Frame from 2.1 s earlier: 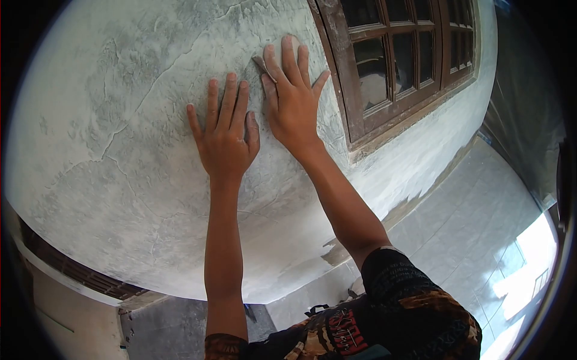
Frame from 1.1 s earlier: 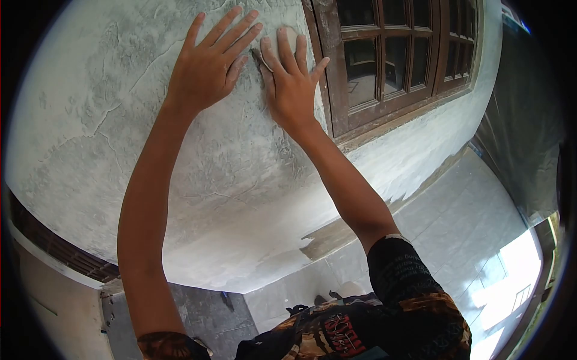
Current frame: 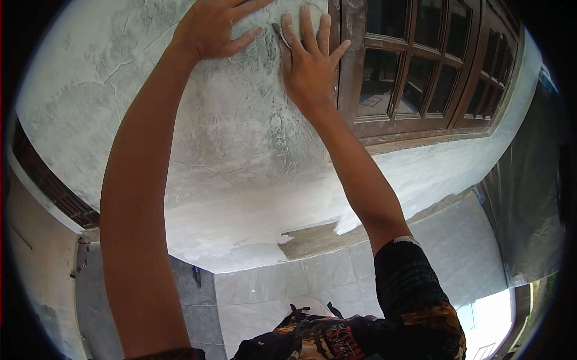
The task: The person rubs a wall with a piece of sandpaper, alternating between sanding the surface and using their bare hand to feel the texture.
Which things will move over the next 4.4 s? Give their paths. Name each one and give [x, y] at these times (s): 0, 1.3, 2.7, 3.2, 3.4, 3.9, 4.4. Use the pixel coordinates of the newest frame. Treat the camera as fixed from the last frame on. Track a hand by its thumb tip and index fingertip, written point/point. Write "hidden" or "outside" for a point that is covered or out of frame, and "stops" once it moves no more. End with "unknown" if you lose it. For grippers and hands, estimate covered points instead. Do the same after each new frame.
small grey sandpaper piece: [300, 26] [309, 30] [293, 66] [307, 31] [290, 52] [299, 36] [304, 34]
right hand: [284, 48]/[281, 21] [292, 52]/[288, 24] [279, 77]/[279, 50] [285, 51]/[295, 22] [270, 70]/[279, 43] [272, 52]/[284, 27] [284, 50]/[295, 23]

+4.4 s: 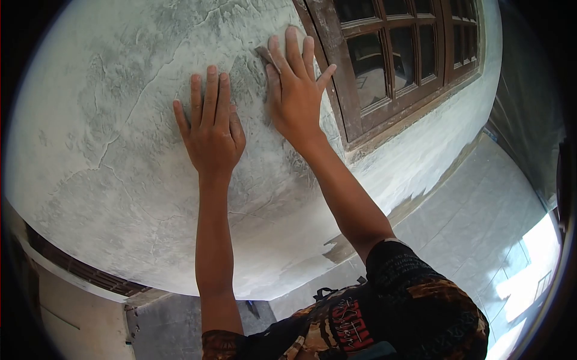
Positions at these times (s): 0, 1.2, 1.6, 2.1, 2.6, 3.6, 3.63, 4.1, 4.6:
small grey sandpaper piece: [283, 49] [269, 74] [292, 38] [259, 85] [282, 52] [287, 79] [286, 85] [291, 29] [267, 69]
right hand: [269, 71]/[270, 40] [263, 101]/[258, 70] [273, 69]/[276, 40] [254, 107]/[247, 78] [267, 79]/[264, 49] [277, 107]/[272, 76] [276, 103]/[271, 72] [276, 53]/[280, 24] [262, 95]/[255, 64]

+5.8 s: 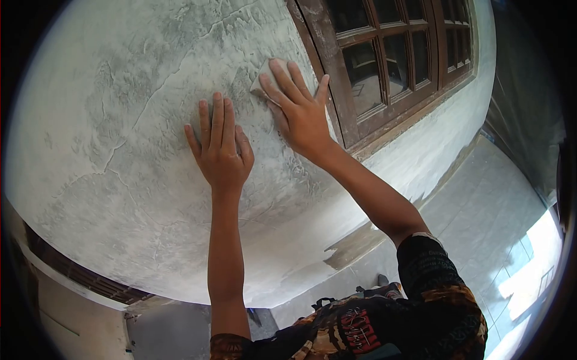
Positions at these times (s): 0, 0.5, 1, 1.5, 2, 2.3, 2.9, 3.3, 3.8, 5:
small grey sandpaper piece: [274, 81] [296, 96] [304, 128] [300, 130] [305, 110] [309, 111] [303, 122] [306, 108] [306, 80] [310, 80]
left hand: [234, 126]/[229, 98] [250, 138]/[245, 109] [247, 120]/[253, 87] [246, 135]/[257, 91] [256, 147]/[267, 99] [254, 151]/[267, 102] [257, 127]/[268, 97] [266, 127]/[263, 98] stops
right hand: [274, 106]/[260, 80] [286, 119]/[280, 92] [297, 146]/[290, 122] [288, 149]/[291, 120] [295, 124]/[291, 100] [301, 129]/[297, 107] [298, 138]/[296, 113] [295, 126]/[298, 101] [289, 104]/[301, 77] [297, 106]/[307, 81]

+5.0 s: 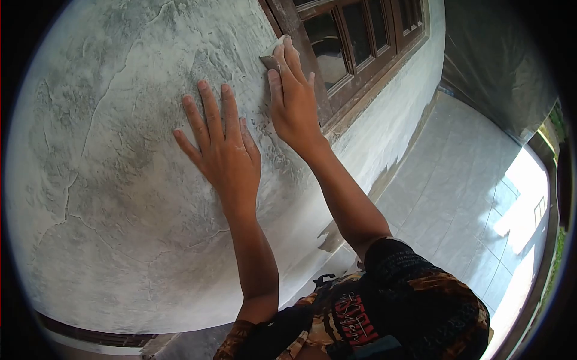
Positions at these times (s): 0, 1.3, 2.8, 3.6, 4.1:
small grey sandpaper piece: [278, 55] [277, 53] [272, 96] [269, 100] [280, 57]
right hand: [269, 85]/[274, 57] [270, 75]/[274, 46] [264, 121]/[263, 92] [261, 127]/[261, 99] [276, 77]/[279, 51]

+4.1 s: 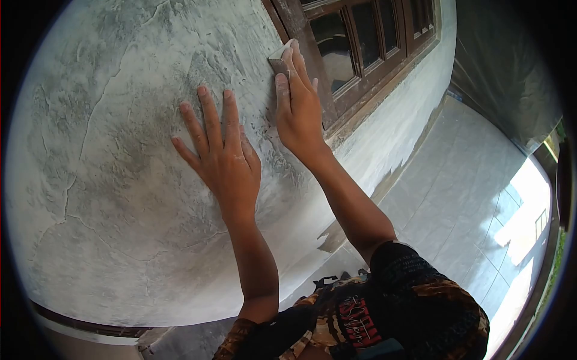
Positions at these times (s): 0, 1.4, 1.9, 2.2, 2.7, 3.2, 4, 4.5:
small grey sandpaper piece: [284, 59] [274, 99] [284, 63] [284, 50] [281, 48] [278, 83] [289, 52] [269, 96]
right hand: [279, 80]/[283, 52] [267, 124]/[271, 94] [268, 95]/[276, 64] [272, 85]/[278, 56] [272, 78]/[280, 48] [270, 114]/[274, 83] [275, 82]/[288, 52] [262, 124]/[265, 93]

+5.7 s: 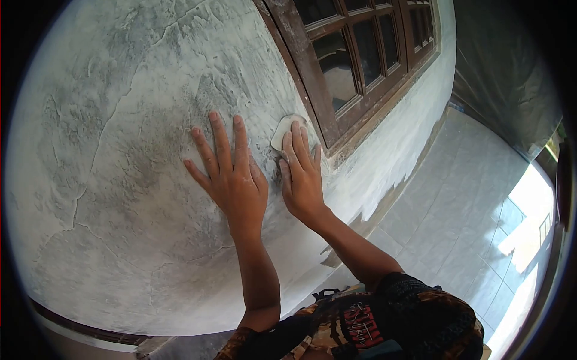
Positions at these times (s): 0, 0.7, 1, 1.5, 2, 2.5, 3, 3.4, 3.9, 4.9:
small grey sandpaper piece: [288, 135] [285, 107] [281, 113] [289, 126] [295, 137] [255, 94] [262, 105] [258, 105] [251, 107] [246, 105]
left hand: [246, 151]/[241, 117] [247, 151]/[241, 116] [246, 150]/[241, 118] [253, 149]/[241, 118] [256, 145]/[241, 119] [264, 124]/[255, 90] [265, 133]/[267, 113] [266, 128]/[262, 96] [265, 128]/[264, 100] [269, 131]/[262, 104]
right hand: [281, 160]/[284, 131] [278, 133]/[283, 103] [274, 142]/[278, 111] unknown

